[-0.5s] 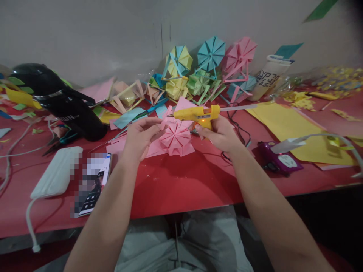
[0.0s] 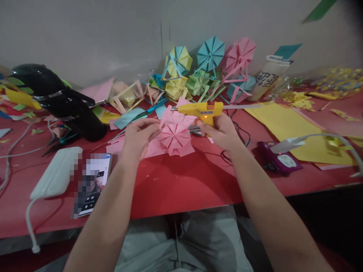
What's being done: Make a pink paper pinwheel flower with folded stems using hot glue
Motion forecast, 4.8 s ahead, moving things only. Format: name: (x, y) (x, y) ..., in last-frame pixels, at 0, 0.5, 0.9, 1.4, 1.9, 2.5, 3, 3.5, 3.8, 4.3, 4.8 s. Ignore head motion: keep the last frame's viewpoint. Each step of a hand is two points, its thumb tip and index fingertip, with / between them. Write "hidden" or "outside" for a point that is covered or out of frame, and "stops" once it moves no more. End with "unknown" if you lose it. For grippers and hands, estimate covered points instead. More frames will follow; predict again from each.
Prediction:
yellow hot glue gun: (204, 111) (219, 109) (227, 107) (228, 107) (218, 104) (200, 118) (198, 119) (199, 118) (200, 118) (221, 110) (223, 113)
left hand: (161, 124)/(157, 122) (164, 122)/(159, 122) (165, 121)/(160, 122) (165, 125)/(161, 121) (157, 116)/(154, 118) (159, 118)/(156, 120) (159, 117)/(157, 121) (160, 117)/(158, 121) (160, 118)/(158, 121) (162, 118)/(159, 121) (164, 123)/(161, 120)

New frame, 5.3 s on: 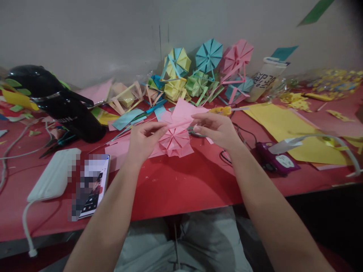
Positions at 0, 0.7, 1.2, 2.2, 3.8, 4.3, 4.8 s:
narrow folded pink paper stem: (178, 124) (180, 132) (185, 129) (187, 125) (185, 126) (184, 128) (182, 130)
left hand: (169, 128)/(169, 126) (165, 133)/(163, 135) (167, 130)/(162, 131) (169, 128)/(159, 129) (168, 127)/(166, 128) (169, 122)/(166, 131) (168, 122)/(163, 132)
right hand: (193, 129)/(190, 118) (191, 127)/(190, 127) (196, 122)/(195, 125) (197, 119)/(197, 123) (196, 120)/(196, 123) (195, 125)/(193, 125) (188, 128)/(186, 126)

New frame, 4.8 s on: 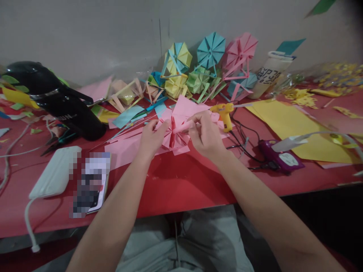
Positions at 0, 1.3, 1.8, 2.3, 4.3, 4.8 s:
pink paper pinwheel flower: (174, 134) (175, 134) (176, 132) (177, 126) (179, 127) (177, 122)
left hand: (168, 120)/(163, 130) (169, 120)/(165, 127) (169, 117)/(166, 123) (180, 137)/(168, 115) unknown

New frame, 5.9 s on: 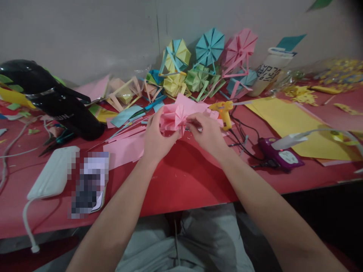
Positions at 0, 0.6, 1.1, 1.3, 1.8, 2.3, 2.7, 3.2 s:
left hand: (181, 130)/(167, 107) (180, 130)/(167, 107) (177, 129)/(166, 107) (179, 130)/(166, 106) (179, 130)/(166, 108) (177, 129)/(167, 110) (180, 130)/(166, 106) (169, 129)/(174, 114)
right hand: (187, 124)/(185, 124) (189, 124)/(185, 124) (186, 123)/(184, 120) (186, 122)/(186, 121) (186, 122)/(185, 123) (189, 121)/(184, 121) (185, 121)/(185, 122) (195, 114)/(193, 111)

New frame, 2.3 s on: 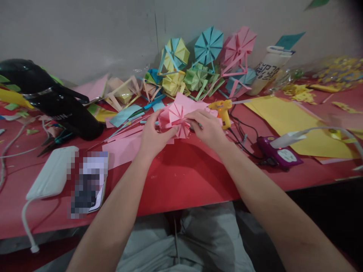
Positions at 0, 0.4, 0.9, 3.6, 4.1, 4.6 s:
left hand: (176, 128)/(166, 109) (179, 129)/(164, 105) (168, 129)/(173, 113) unknown
right hand: (188, 120)/(182, 121) (184, 120)/(183, 121) (194, 113)/(192, 110) (186, 131)/(182, 109) (186, 128)/(182, 108) (187, 123)/(187, 105)

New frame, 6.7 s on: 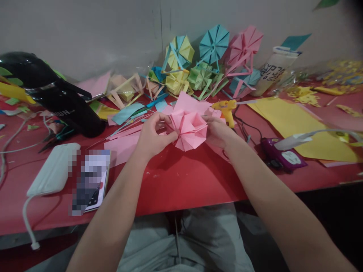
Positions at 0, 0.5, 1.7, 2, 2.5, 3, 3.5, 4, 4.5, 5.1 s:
left hand: (178, 133)/(169, 125) (177, 134)/(169, 125) (178, 132)/(170, 126) (180, 136)/(173, 127) (184, 135)/(175, 128) (185, 135)/(176, 121) (181, 137)/(181, 120) (182, 138)/(182, 120) (179, 137)/(181, 119) (180, 135)/(181, 118)
right hand: (194, 126)/(190, 122) (193, 123)/(192, 124) (195, 123)/(197, 122) (196, 126)/(197, 122) (197, 127)/(197, 121) (198, 126)/(198, 122) (198, 125)/(198, 124) stops

